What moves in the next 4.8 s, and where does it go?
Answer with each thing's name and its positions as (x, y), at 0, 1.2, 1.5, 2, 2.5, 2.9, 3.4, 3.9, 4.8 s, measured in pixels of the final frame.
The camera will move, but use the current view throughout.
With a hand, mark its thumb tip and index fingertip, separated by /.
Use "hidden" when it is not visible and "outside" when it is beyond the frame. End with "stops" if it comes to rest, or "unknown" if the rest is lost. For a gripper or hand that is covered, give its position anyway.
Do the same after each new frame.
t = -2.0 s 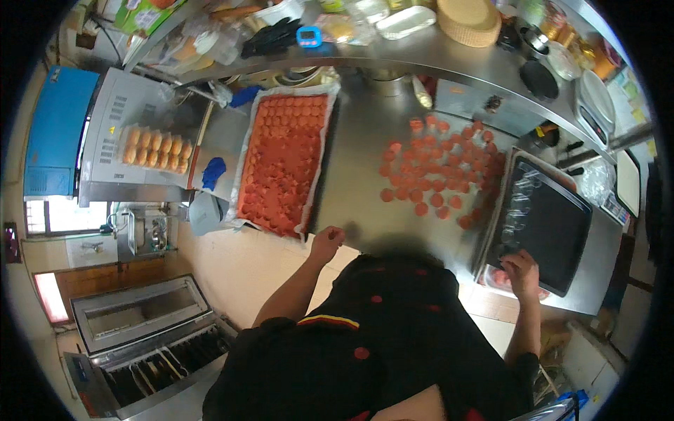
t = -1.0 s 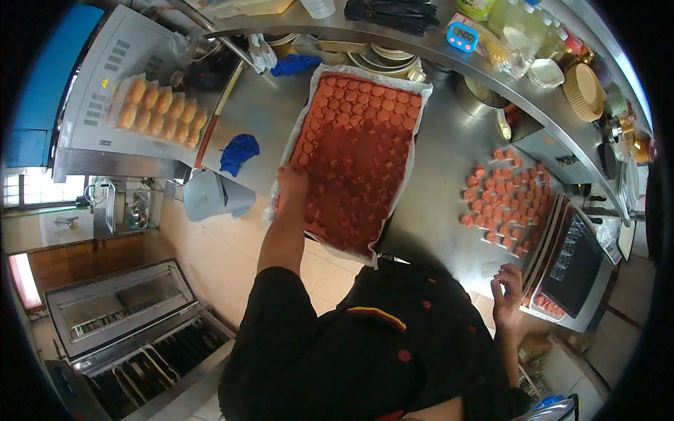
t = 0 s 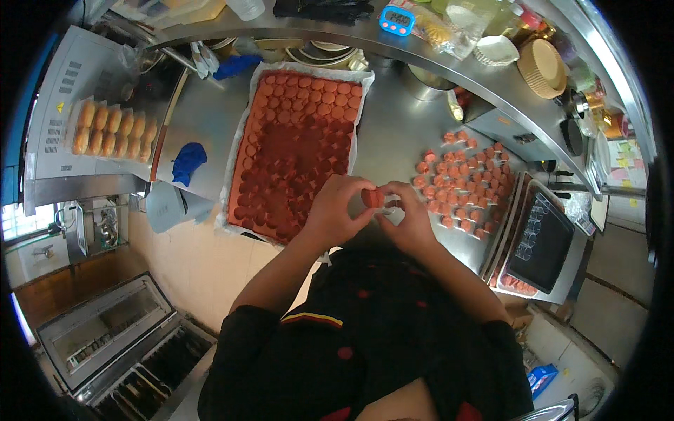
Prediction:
small round red cake piece: (372, 197) (388, 226) (392, 218) (385, 198) (404, 182) stops
small round red cake piece: hidden hidden hidden hidden hidden hidden (244, 167) (292, 179) (393, 222)
clear plastic ring: (389, 202) (388, 226) (392, 218) (385, 198) (404, 182) stops
clear plastic ring: hidden (524, 253) (524, 253) (524, 253) (524, 253) (534, 255) (507, 236) (390, 215) (396, 223)
left hand: (369, 211)/(369, 185) (382, 215)/(384, 209) (384, 211)/(382, 204) (377, 195)/(374, 191) (322, 154)/(316, 162) (248, 162)/(236, 165) (251, 174)/(248, 167) (303, 183)/(294, 164) (385, 216)/(387, 202)
right hand: (380, 217)/(384, 189) (378, 232)/(383, 210) (384, 229)/(391, 209) (497, 242)/(514, 235) (518, 260)/(536, 252) (533, 261)/(549, 259) (510, 246)/(530, 236) (384, 219)/(392, 191) (385, 230)/(393, 203)

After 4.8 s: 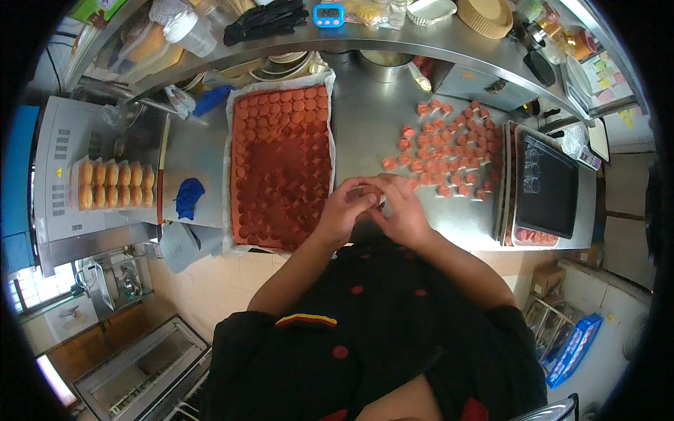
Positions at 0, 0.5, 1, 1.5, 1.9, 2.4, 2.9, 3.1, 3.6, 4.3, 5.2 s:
small round red cake piece: (372, 196) (383, 193) (395, 188) (369, 148) (382, 146) stops
small round red cake piece: hidden hidden hidden hidden hidden (237, 173) (246, 179) (253, 182) (353, 199) (375, 199) (388, 165)
clear plastic ring: (377, 197) (382, 194) (394, 189) (368, 148) (382, 146) stops
clear plastic ring: (531, 187) (531, 187) (531, 187) (531, 187) (531, 187) (529, 167) (440, 181) (406, 189) (375, 199) (375, 199) (386, 167)
left hand: (370, 196)/(370, 183) (379, 193)/(380, 188) (387, 191)/(389, 185) (365, 151)/(366, 148) (297, 143)/(294, 154) (246, 172)/(236, 174) (256, 181)/(246, 171) (263, 181)/(257, 171) (362, 205)/(357, 183) (381, 202)/(382, 188) (387, 163)/(390, 165)
right hand: (373, 210)/(371, 180) (380, 211)/(375, 184) (389, 208)/(392, 184) (531, 196)/(547, 183) (531, 201)/(544, 192) (527, 175)/(541, 163) (437, 188)/(447, 163) (400, 201)/(400, 173) (365, 208)/(364, 181) (379, 217)/(371, 190) (444, 192)/(453, 173)

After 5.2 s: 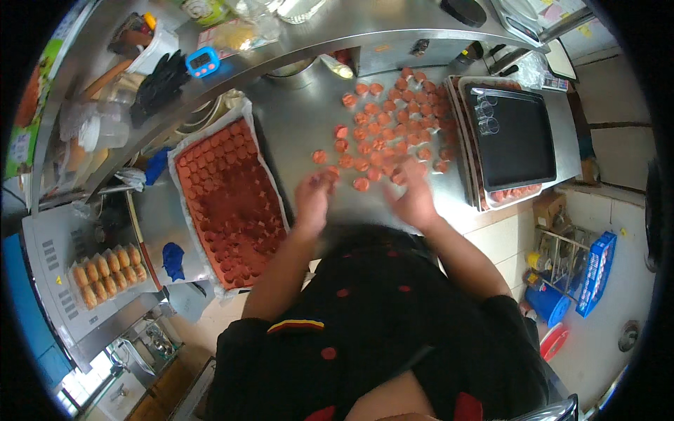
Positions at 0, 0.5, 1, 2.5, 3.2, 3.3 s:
small round red cake piece: (324, 182) (314, 141) stops
small round red cake piece: hidden hidden (201, 217) (312, 235) (339, 213) (342, 212)
clear plastic ring: (324, 182) (314, 142) stops
clear plastic ring: (489, 126) (489, 126) (498, 134) (314, 237) (338, 214) (341, 213)
left hand: (326, 175)/(331, 176) (308, 139)/(305, 135) (207, 213)/(195, 221) (314, 237)/(305, 220) (349, 212)/(344, 197) (350, 211)/(345, 196)
right hand: (392, 188)/(395, 166) (487, 138)/(503, 117) (497, 138)/(513, 126) (318, 247)/(301, 220) (349, 232)/(331, 211) (349, 233)/(330, 212)

